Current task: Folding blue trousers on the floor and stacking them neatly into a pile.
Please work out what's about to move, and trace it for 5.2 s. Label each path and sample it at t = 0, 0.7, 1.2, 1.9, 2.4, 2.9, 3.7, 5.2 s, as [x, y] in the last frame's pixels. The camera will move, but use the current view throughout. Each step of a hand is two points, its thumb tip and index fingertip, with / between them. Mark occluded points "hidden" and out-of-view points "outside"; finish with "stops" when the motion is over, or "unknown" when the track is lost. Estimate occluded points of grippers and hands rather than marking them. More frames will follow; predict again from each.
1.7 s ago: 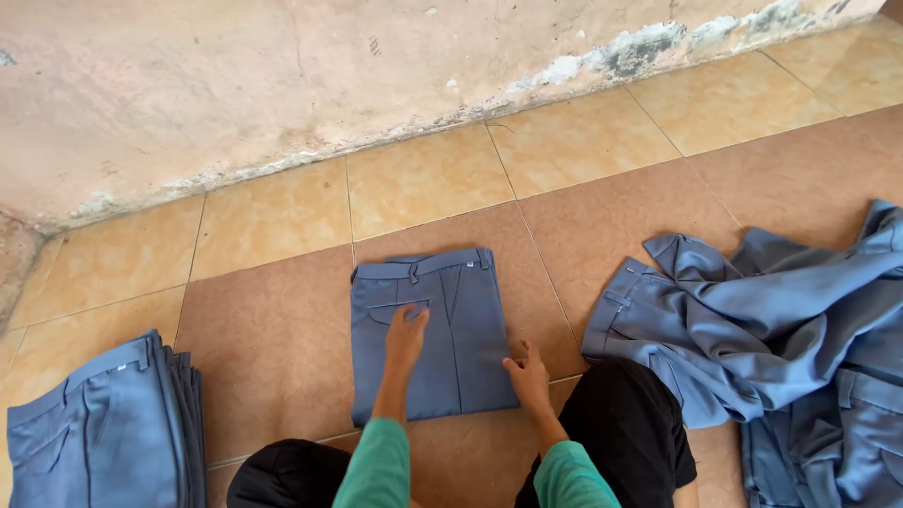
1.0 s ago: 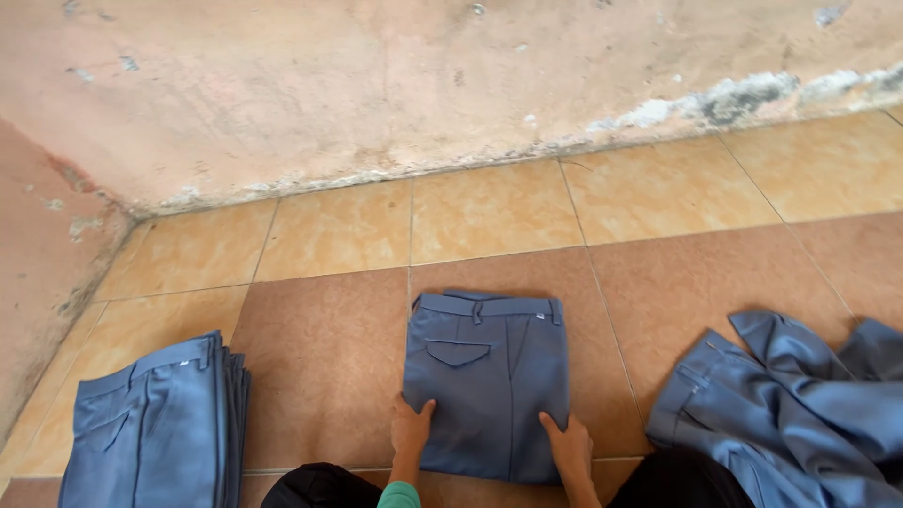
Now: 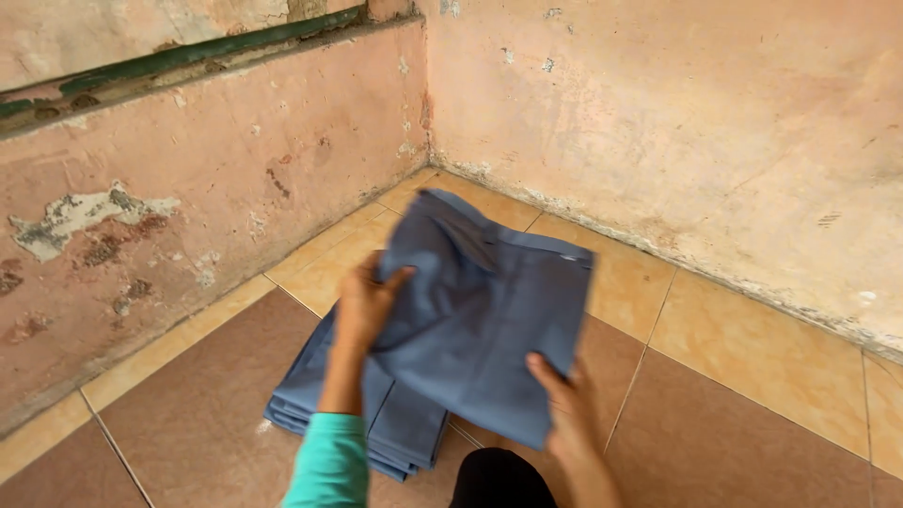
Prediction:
blue trousers: [483, 317] [451, 316] hidden hidden hidden hidden [604, 332] [604, 332]
blue trousers: hidden hidden hidden hidden hidden hidden outside [815, 400]
left hand: [409, 278]/[396, 265] [483, 343]/[468, 305] unknown

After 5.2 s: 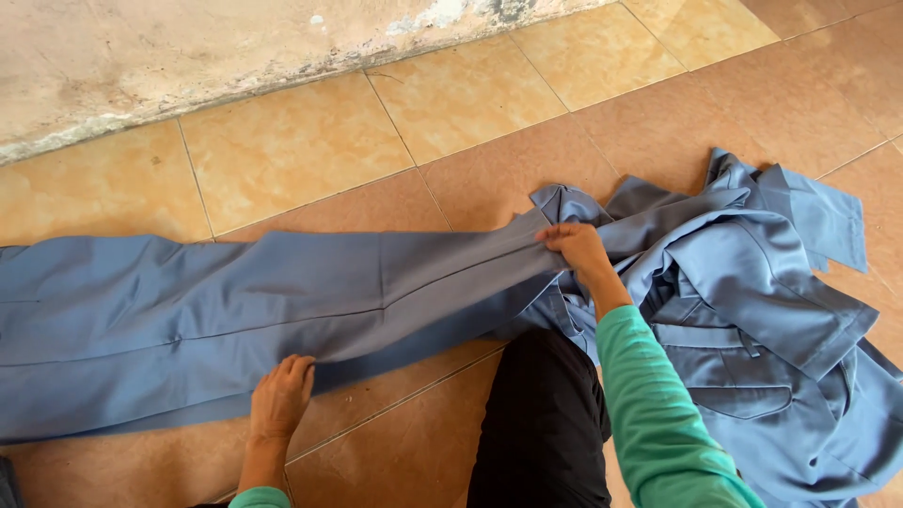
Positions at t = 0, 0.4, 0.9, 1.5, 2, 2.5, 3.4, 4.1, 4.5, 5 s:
blue trousers: [240, 325] [244, 328] [247, 308] [327, 308] [309, 310] [315, 310] [339, 305] [284, 305] [271, 326] [308, 327]
left hand: [309, 369]/[307, 361] [315, 389]/[315, 362] [236, 320]/[239, 310] [363, 374]/[362, 360] [367, 384]/[364, 367] [414, 380]/[406, 347] [447, 364]/[434, 335] [457, 359]/[445, 333] [460, 354]/[451, 344] [394, 382]/[388, 379]
right hand: [550, 249]/[541, 238] [558, 310]/[536, 282] [581, 182]/[568, 159] [622, 302]/[629, 299] [598, 272]/[612, 253] [582, 232]/[587, 228] [652, 243]/[670, 237] [466, 182]/[469, 154] [438, 293]/[447, 271] [494, 323]/[495, 321]

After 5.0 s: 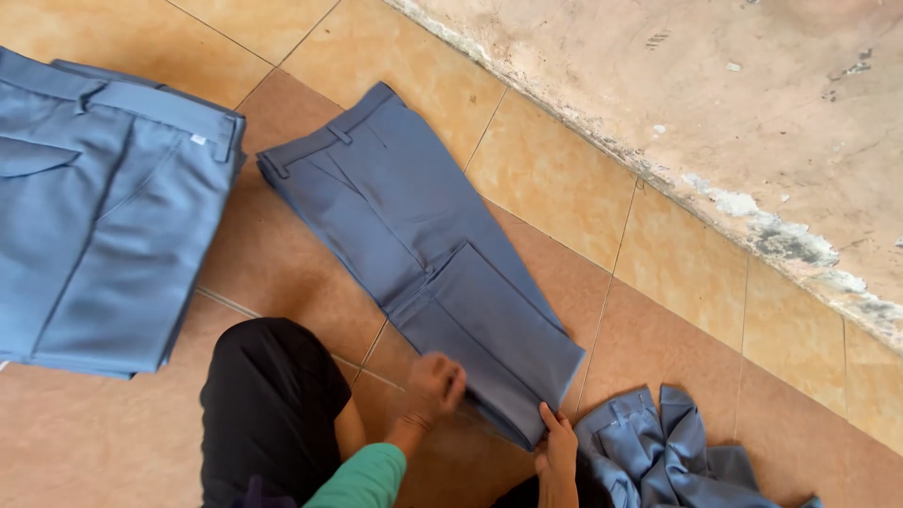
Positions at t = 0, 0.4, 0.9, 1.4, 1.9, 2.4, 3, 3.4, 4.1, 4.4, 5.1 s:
blue trousers: [430, 268] [460, 329] [441, 323] [446, 328] [438, 324] [460, 329] [451, 360] [435, 348] outside outside hidden
left hand: [462, 375]/[459, 368] [426, 424]/[453, 380] [424, 404]/[417, 407] [375, 336]/[351, 329] [459, 313]/[440, 278] [434, 309]/[422, 278] [392, 360]/[378, 348] [368, 315]/[370, 301] outside [184, 150]/[166, 103] unknown
right hand: [548, 409]/[545, 406] [615, 452]/[612, 435] [439, 347]/[456, 321] [402, 442]/[437, 404] [439, 442]/[453, 398] [496, 436]/[503, 420] [498, 416]/[517, 412] [477, 355]/[486, 336] [160, 344]/[196, 291] [243, 354]/[250, 327] [535, 451]/[538, 433]

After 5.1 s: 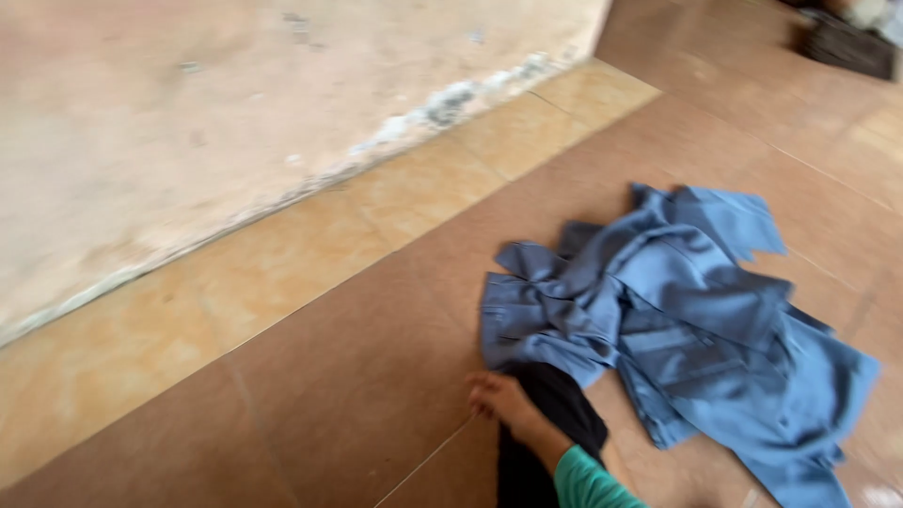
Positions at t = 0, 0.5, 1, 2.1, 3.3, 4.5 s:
blue trousers: [578, 296] [552, 291] [552, 254] [354, 379] [380, 373] [391, 369]
right hand: [474, 395]/[467, 383] [538, 286]/[536, 268] [577, 229]/[576, 228] [412, 409]/[396, 394] [614, 344]/[595, 337] [593, 308]/[610, 302]

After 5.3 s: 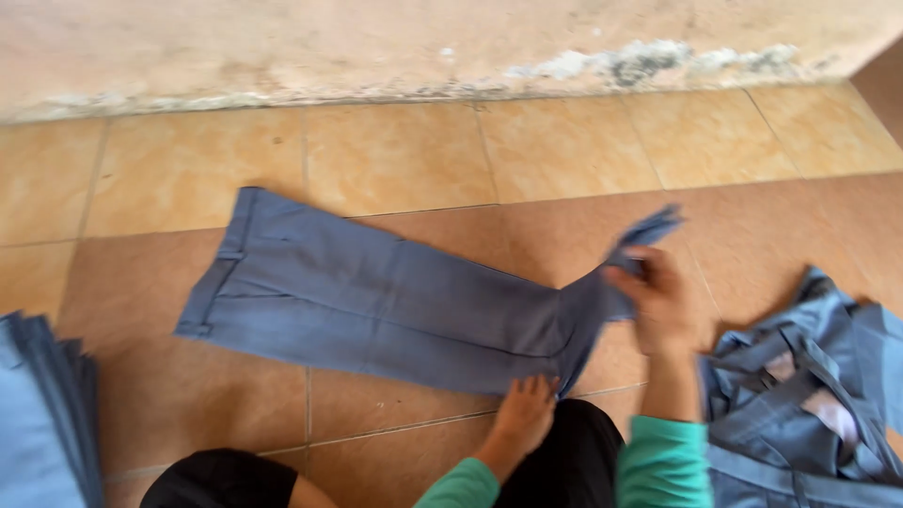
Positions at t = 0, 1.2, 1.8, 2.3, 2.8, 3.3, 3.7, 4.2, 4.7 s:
blue trousers: [416, 310] [421, 341] [417, 338] [354, 357] [392, 340] [404, 358] [411, 336] stops
left hand: [543, 411]/[550, 391] [485, 445]/[478, 445] [356, 373]/[356, 373] [452, 257]/[423, 239] [334, 395]/[309, 392] [330, 364]/[302, 367] [341, 304]/[321, 295] [335, 387]/[329, 393] [335, 405]/[328, 405]
right hand: [606, 282]/[618, 258] [368, 342]/[394, 288] [436, 447]/[436, 393] [485, 422]/[472, 379] [472, 390]/[487, 382] [469, 355]/[491, 338] [487, 314]/[490, 309] [489, 390]/[494, 377] [502, 411]/[514, 379]

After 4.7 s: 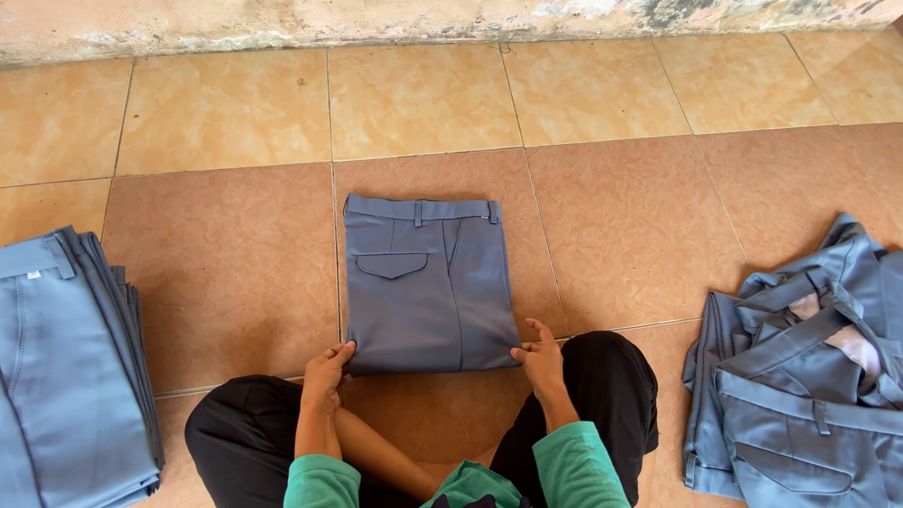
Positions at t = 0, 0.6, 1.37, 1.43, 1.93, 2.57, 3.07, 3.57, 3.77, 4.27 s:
blue trousers: [427, 286] [430, 293] [433, 289] [432, 288] [462, 286] [5, 338] [33, 384] hidden hidden hidden
blue trousers: [811, 444] [811, 444] [811, 444] [811, 444] [811, 444] [811, 444] [811, 444] [811, 444] [811, 444] [854, 430]
left hand: [357, 343]/[349, 346] [358, 326]/[352, 342] [388, 299]/[369, 277] [372, 301]/[344, 284] [400, 318]/[382, 311] outside outside unknown
right hand: [515, 352]/[527, 323] [517, 305]/[515, 309] [484, 279]/[503, 258] [491, 278]/[508, 257] [511, 303]/[531, 298] [124, 281]/[134, 254] [132, 418]/[128, 371] [420, 313]/[415, 299] [651, 341]/[666, 331] [670, 405]/[705, 403]

